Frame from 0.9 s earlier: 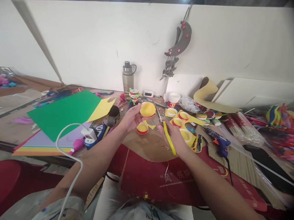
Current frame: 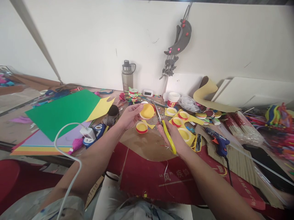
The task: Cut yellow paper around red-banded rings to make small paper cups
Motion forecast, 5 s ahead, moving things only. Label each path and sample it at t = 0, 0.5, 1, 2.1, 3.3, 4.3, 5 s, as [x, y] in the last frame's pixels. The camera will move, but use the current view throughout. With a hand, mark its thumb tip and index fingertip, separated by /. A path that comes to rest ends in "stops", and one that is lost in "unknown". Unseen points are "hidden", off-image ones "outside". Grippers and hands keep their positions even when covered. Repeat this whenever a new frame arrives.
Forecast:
red-banded cup with yellow base: [147, 111] [146, 111] [146, 110] [146, 111] [143, 111] [145, 112] [140, 105]
left hand: [145, 106]/[150, 106] [143, 104]/[148, 105] [140, 100]/[146, 104] [143, 104]/[147, 104] [141, 102]/[144, 104] [143, 105]/[147, 106] [135, 98]/[139, 99]

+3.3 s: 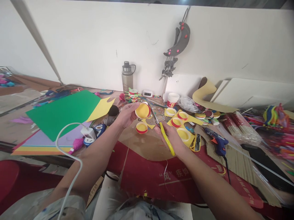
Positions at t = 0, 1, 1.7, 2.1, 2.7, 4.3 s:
scissors with yellow and red handles: [161, 127] [162, 126] [164, 124] [157, 136] [145, 157] [146, 155]
red-banded cup with yellow base: [143, 111] [145, 112] [140, 105] [131, 103] [136, 107] hidden
left hand: [141, 102]/[144, 105] [143, 105]/[147, 106] [135, 99]/[139, 99] [125, 96]/[129, 97] [134, 99]/[137, 103] unknown

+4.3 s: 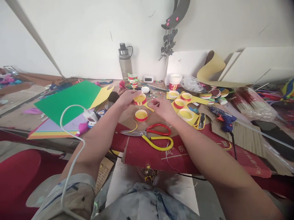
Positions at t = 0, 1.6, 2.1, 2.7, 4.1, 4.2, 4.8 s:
red-banded cup with yellow base: [141, 116] hidden [128, 104] stops
yellow sheet with three rings: [185, 109] [185, 109] [185, 109] [181, 107] [156, 111] [156, 110] [158, 112]
yellow paper square with white ring: [173, 95] [173, 95] [173, 95] [173, 95] [172, 94] [171, 94] [162, 85]
right hand: [149, 105]/[150, 104] [172, 87]/[170, 88] [181, 80]/[179, 78] [184, 114]/[187, 107] [178, 94]/[175, 94] [176, 97]/[173, 96] [166, 91]/[165, 93]

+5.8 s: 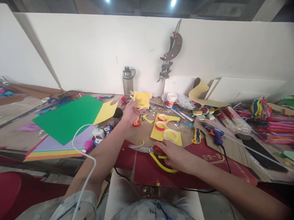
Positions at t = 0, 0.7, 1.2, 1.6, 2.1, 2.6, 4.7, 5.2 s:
scissors with yellow and red handles: [153, 153] [178, 115] [169, 116] stops
yellow paper square with white ring: [142, 100] [143, 101] [149, 102] [153, 104] [154, 106] stops
left hand: [139, 99]/[139, 97] [140, 100]/[140, 99] [145, 101]/[146, 100] [150, 105]/[149, 103] [151, 106]/[149, 103] [151, 106]/[150, 104] [155, 108]/[155, 106] [153, 107]/[154, 106]
right hand: [165, 159]/[153, 146] [166, 123]/[168, 113] [161, 117]/[163, 115] [162, 118]/[160, 119] [162, 118]/[160, 121] [161, 119]/[161, 122] [162, 120]/[163, 122] [161, 120]/[164, 124]

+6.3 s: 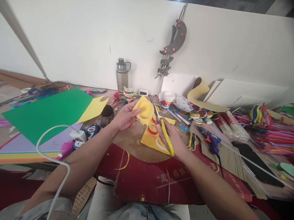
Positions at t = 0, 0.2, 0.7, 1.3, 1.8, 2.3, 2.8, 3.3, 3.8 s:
left hand: [142, 109]/[147, 103] [141, 108]/[143, 102] [142, 108]/[140, 104] [143, 108]/[142, 102] [142, 107]/[142, 104] [144, 108]/[145, 104] [143, 107]/[144, 106] [143, 107]/[144, 102] [144, 108]/[146, 104]

